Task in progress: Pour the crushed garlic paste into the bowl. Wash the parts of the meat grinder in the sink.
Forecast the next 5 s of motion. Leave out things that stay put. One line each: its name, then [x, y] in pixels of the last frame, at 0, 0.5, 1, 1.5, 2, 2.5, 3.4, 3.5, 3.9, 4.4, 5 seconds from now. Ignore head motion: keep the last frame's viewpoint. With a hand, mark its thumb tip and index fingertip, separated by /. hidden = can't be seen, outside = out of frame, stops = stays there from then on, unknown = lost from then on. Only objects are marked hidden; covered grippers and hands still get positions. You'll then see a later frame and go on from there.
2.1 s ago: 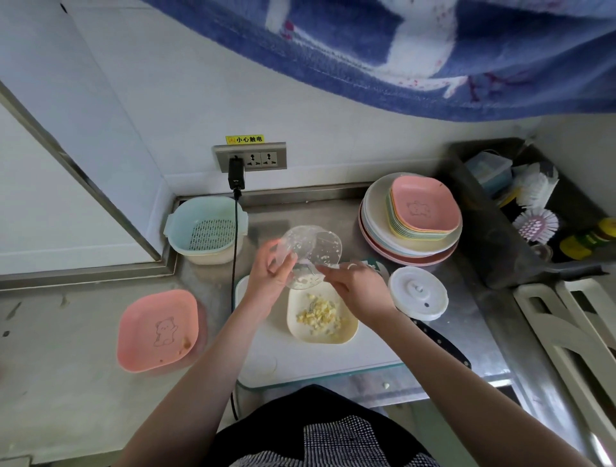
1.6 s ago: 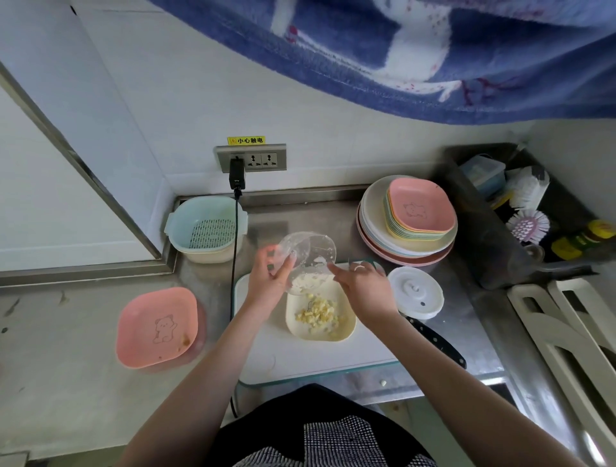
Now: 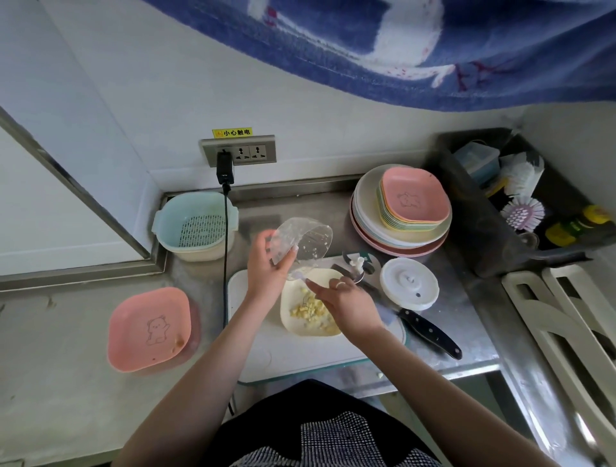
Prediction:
clear plastic grinder bowl: [300, 244] [298, 245] [294, 259] [300, 265] [257, 267] [258, 281] [283, 285] [289, 281] [298, 277] [312, 281] [393, 309]
small white plastic spoon: [298, 275] [308, 273] [319, 271] [310, 262] [257, 280] [260, 296] [291, 299] [299, 296] [323, 301] [338, 310] hidden
pale yellow square bowl: [311, 305] [311, 305] [311, 305] [311, 305] [311, 305] [319, 305] [291, 229] stops
grinder blade with white shaft: [357, 265] [357, 265] [357, 265] [357, 265] [357, 265] [357, 265] [351, 257] [353, 261] [294, 266] [306, 283] hidden
round white grinder lid: [409, 283] [409, 283] [409, 283] [409, 283] [409, 283] [409, 283] [409, 283] [409, 283] [409, 283] [401, 280] [424, 290]
left hand: [294, 247]/[280, 234] [296, 248]/[278, 235] [272, 249]/[272, 261] [279, 251]/[278, 258] [236, 261]/[238, 268] [238, 273]/[232, 281] [258, 288]/[259, 281] [265, 288]/[263, 281] [278, 287]/[282, 273] [285, 288]/[290, 273] [392, 295]/[393, 284]
right hand: [327, 313]/[309, 287] [343, 303]/[327, 283] [335, 283]/[326, 268] [314, 260]/[331, 269] [374, 260]/[375, 266] [353, 302]/[354, 296] [355, 238]/[359, 238] [356, 262]/[359, 262] [302, 273]/[299, 268] [375, 273]/[412, 251] [388, 304]/[425, 248]

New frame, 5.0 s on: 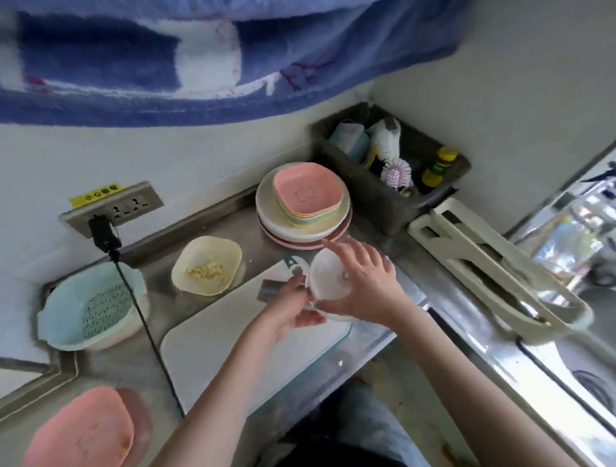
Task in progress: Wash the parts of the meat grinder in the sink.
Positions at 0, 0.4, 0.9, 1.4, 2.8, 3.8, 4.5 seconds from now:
clear plastic grinder bowl: [325, 300] [461, 314] outside [612, 325] [588, 343] outside outside
small white plastic spoon: hidden hidden hidden [607, 358] hidden [609, 435] [609, 435]
round white grinder lid: [332, 279] [507, 283] outside outside [606, 396] stops
left hand: [319, 289]/[318, 278] [451, 287]/[451, 284] outside [590, 328]/[579, 308] [573, 338]/[560, 320] outside outside
right hand: [312, 303]/[325, 238] [461, 306]/[490, 240] outside outside outside outside outside

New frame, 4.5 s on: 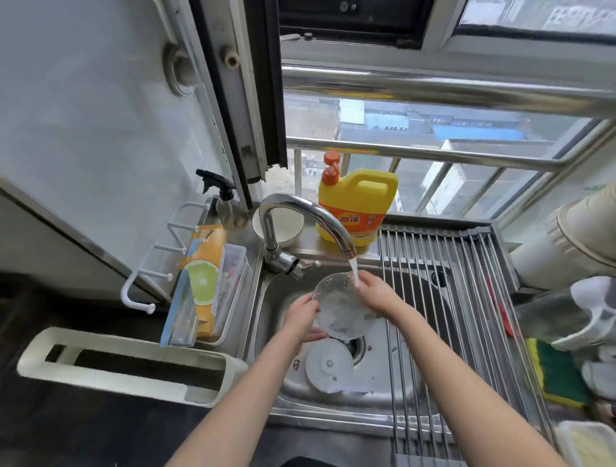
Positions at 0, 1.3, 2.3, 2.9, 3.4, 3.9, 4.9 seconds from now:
clear plastic grinder bowl: [344, 305] [350, 301] [342, 305] [351, 304] [330, 298] [336, 309] [360, 313]
left hand: [315, 309]/[320, 294] [322, 303]/[335, 282] [316, 294]/[329, 281] [333, 285]/[336, 280] [308, 293]/[305, 300] [319, 319]/[322, 303] [357, 252]/[363, 266]
right hand: [352, 275]/[345, 277] [374, 316]/[369, 305] [363, 308]/[367, 313] [369, 316]/[363, 330] [356, 274]/[360, 293] [338, 282]/[338, 264] [367, 318]/[364, 301]

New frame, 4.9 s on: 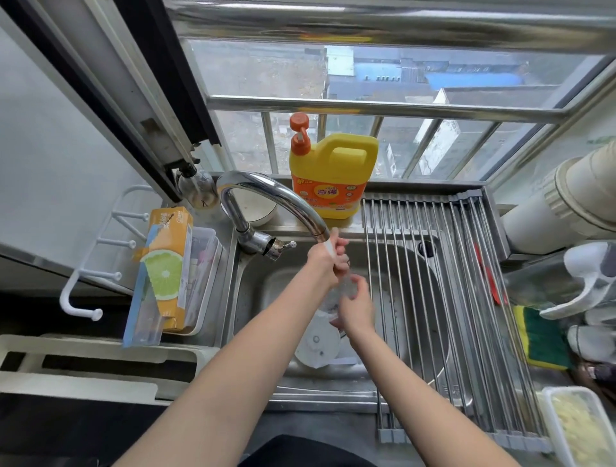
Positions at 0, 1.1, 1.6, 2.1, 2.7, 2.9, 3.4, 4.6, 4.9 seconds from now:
clear plastic grinder bowl: [343, 292] [343, 269] [343, 272] [322, 268] [306, 288] [310, 275] [318, 267] [325, 289] [330, 282]
left hand: [336, 229]/[343, 245] [326, 259]/[336, 256] [298, 276]/[313, 269] [322, 287]/[329, 272] [294, 296]/[290, 291] [293, 302]/[298, 287] [319, 287]/[319, 277] [303, 269]/[299, 287] [304, 273]/[322, 252]
right hand: [350, 297]/[347, 279] [336, 290]/[341, 276] [373, 276]/[373, 260] [348, 268]/[347, 256] [321, 265]/[326, 272] [342, 276]/[335, 274] [347, 271]/[346, 241] [352, 285]/[349, 286] [351, 290]/[344, 295]

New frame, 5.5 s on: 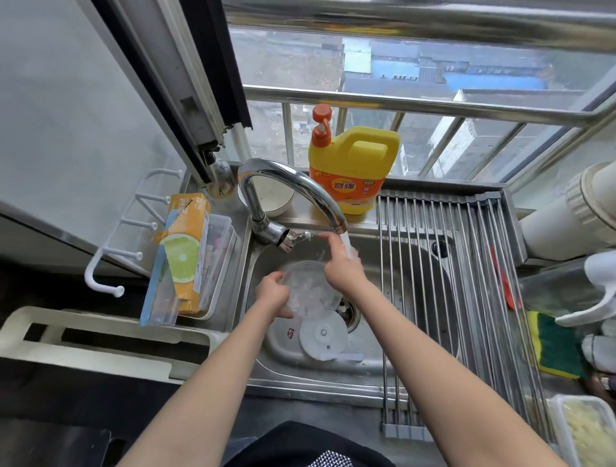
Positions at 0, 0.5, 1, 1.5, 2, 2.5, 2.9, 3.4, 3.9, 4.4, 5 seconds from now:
clear plastic grinder bowl: [310, 290] [343, 273] [354, 282] [353, 263] [343, 278] [326, 278] [331, 277] [364, 268] [346, 289] [362, 280] [344, 265]
left hand: [277, 295]/[287, 274] [331, 269]/[320, 260] [354, 248]/[366, 240] [328, 254]/[328, 244] [319, 272]/[316, 263] [305, 262]/[305, 248] [320, 258]/[315, 246] [337, 250]/[352, 236] [368, 231]/[376, 253] [365, 241]/[373, 238] [328, 263]/[315, 273]
right hand: [336, 263]/[324, 235] [364, 286]/[361, 268] [351, 291]/[363, 268] [344, 298]/[357, 267] [361, 280]/[350, 285] [342, 280]/[339, 278] [356, 273]/[354, 274] [358, 283]/[351, 287] [342, 310]/[328, 317] [349, 300]/[335, 307] [373, 277]/[368, 303]

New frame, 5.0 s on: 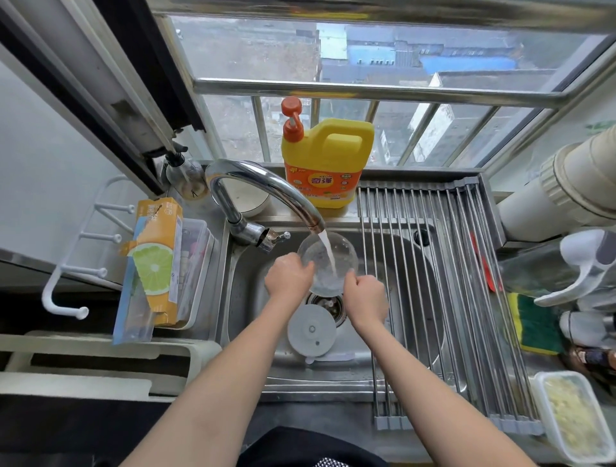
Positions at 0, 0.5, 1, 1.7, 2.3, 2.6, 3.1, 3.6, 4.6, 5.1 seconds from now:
clear plastic grinder bowl: [327, 262] [328, 265] [325, 272] [331, 272] [323, 276] [325, 263] [384, 264] [393, 236] [399, 238] [399, 238]
round white grinder lid: [312, 330] [312, 330] [312, 330] [312, 330] [312, 330] [312, 330] [312, 330] [312, 330] [310, 317] [314, 257]
left hand: [310, 260]/[298, 272] [305, 272]/[310, 256] [291, 270]/[300, 265] [298, 257]/[305, 245] [294, 247]/[320, 254] [296, 240]/[305, 259] [324, 270]/[331, 270] [318, 265]/[323, 263] [276, 298]/[279, 299] [304, 254]/[304, 255]
right hand: [356, 272]/[353, 298] [341, 278]/[332, 301] [331, 294]/[326, 297] [344, 271]/[337, 275] [332, 308]/[336, 271] [301, 282]/[339, 240] [368, 307]/[369, 243] [375, 246]/[412, 217] [311, 315]/[326, 303] [324, 256]/[323, 251]

